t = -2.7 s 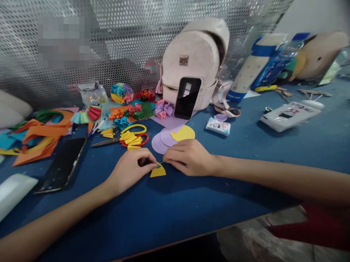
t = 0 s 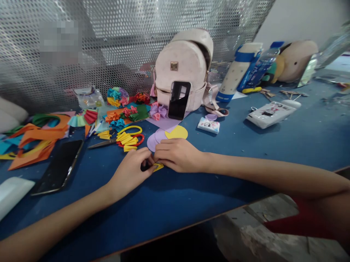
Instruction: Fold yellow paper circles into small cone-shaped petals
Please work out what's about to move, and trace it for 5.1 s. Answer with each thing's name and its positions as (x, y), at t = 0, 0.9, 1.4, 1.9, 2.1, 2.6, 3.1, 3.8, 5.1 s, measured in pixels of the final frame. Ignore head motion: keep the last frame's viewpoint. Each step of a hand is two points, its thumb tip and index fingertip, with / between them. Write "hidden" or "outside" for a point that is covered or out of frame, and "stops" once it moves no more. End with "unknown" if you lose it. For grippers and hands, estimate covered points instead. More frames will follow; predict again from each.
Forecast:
folded yellow paper piece: (158, 167) (158, 166) (156, 166) (156, 165) (156, 166) (156, 158) (154, 154) (154, 157) (156, 161)
left hand: (154, 166)/(150, 168) (153, 163)/(152, 170) (153, 164)/(151, 169) (153, 164)/(150, 169) (153, 166)/(149, 170) (152, 160)/(153, 165) (154, 158)/(149, 165) (149, 157)/(149, 164) (151, 159)/(150, 166)

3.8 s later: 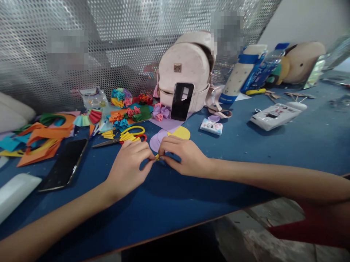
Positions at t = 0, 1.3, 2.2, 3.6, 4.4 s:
folded yellow paper piece: (157, 157) (159, 161) (150, 147) (153, 151) (155, 154)
thin needle-like craft tool: hidden hidden (174, 134) (181, 158) (178, 166)
left hand: (152, 156)/(152, 164) (154, 158)/(153, 166) (149, 148)/(150, 146) (151, 155)/(153, 157) (151, 156)/(158, 155)
right hand: (164, 155)/(163, 160) (162, 158)/(162, 161) (173, 129)/(176, 138) (165, 144)/(157, 141) (162, 153)/(160, 152)

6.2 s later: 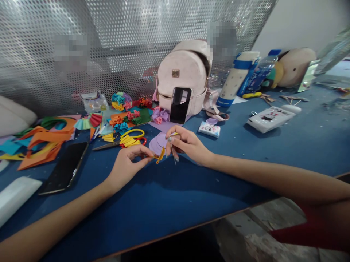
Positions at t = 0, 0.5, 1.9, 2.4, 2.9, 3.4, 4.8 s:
folded yellow paper piece: (160, 156) (158, 159) (157, 160) (158, 168) (160, 170) (159, 170) (159, 164)
thin needle-like craft tool: (173, 156) (164, 160) (163, 152) (161, 154) (161, 155) (160, 157) (161, 159)
left hand: (152, 158)/(152, 158) (153, 160)/(154, 159) (156, 159)/(157, 161) (156, 160)/(159, 164) (157, 163)/(157, 168) (158, 167)/(153, 169) (154, 161)/(154, 167)
right hand: (168, 138)/(169, 138) (169, 141)/(174, 148) (164, 150)/(166, 153) (162, 152)/(165, 155) (161, 154)/(164, 155) (160, 155)/(161, 157) (163, 158)/(161, 161)

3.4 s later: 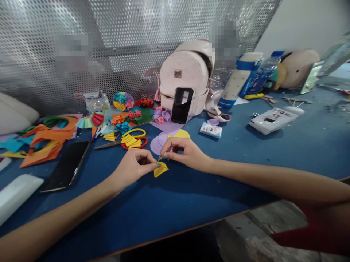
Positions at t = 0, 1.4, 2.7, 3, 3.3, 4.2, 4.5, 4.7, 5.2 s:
folded yellow paper piece: (161, 170) (160, 164) (161, 164) (160, 162) (161, 163) (159, 162) (157, 160) (150, 151) (159, 155)
thin needle-like craft tool: (162, 156) (162, 159) hidden hidden hidden hidden (165, 155) (168, 146) (170, 153)
left hand: (160, 166)/(154, 169) (156, 160)/(155, 167) (156, 161)/(157, 166) (155, 158)/(156, 164) (156, 158)/(158, 163) (162, 164)/(159, 160) (158, 159)/(156, 158) (150, 149)/(149, 150) (151, 156)/(154, 156)
right hand: (162, 155)/(163, 156) (164, 158)/(163, 161) (165, 158)/(163, 161) (163, 157)/(163, 159) (163, 157)/(165, 159) (165, 156)/(167, 159) (164, 156)/(163, 155) (169, 145)/(165, 148) (168, 155)/(164, 148)

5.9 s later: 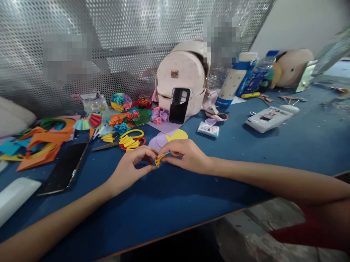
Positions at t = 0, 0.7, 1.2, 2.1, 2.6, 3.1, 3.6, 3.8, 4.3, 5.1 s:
thin needle-like craft tool: (167, 154) (167, 153) (165, 162) hidden hidden (165, 152) (163, 153) (162, 154) stops
left hand: (156, 167)/(156, 162) (154, 164)/(153, 162) (151, 160)/(152, 162) (153, 156)/(151, 160) (154, 157)/(153, 156) (152, 155)/(155, 159) (155, 159)/(158, 160) stops
right hand: (161, 159)/(159, 157) (162, 155)/(161, 151) (161, 163)/(160, 160) (160, 154)/(165, 157) (159, 156)/(164, 158) (168, 152)/(161, 152) (164, 153)/(161, 155) (164, 153)/(161, 155) (164, 155)/(162, 157) (164, 156)/(163, 158)

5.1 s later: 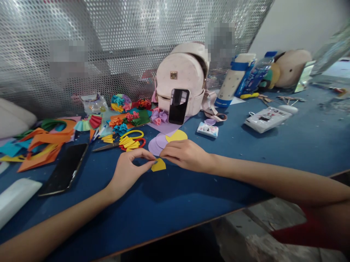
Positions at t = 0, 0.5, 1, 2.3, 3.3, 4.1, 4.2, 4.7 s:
left hand: (155, 160)/(155, 160) (157, 164)/(157, 163) (154, 160)/(157, 165) (156, 163)/(157, 163) (155, 160)/(157, 164) (156, 162)/(157, 165) (156, 163)/(156, 167) (156, 167)/(155, 169)
right hand: (163, 157)/(162, 159) (164, 159)/(162, 161) (163, 153)/(162, 156) (163, 158)/(163, 162) (166, 157)/(162, 162) (164, 158)/(164, 163) (164, 158)/(163, 163) (161, 162)/(162, 166)

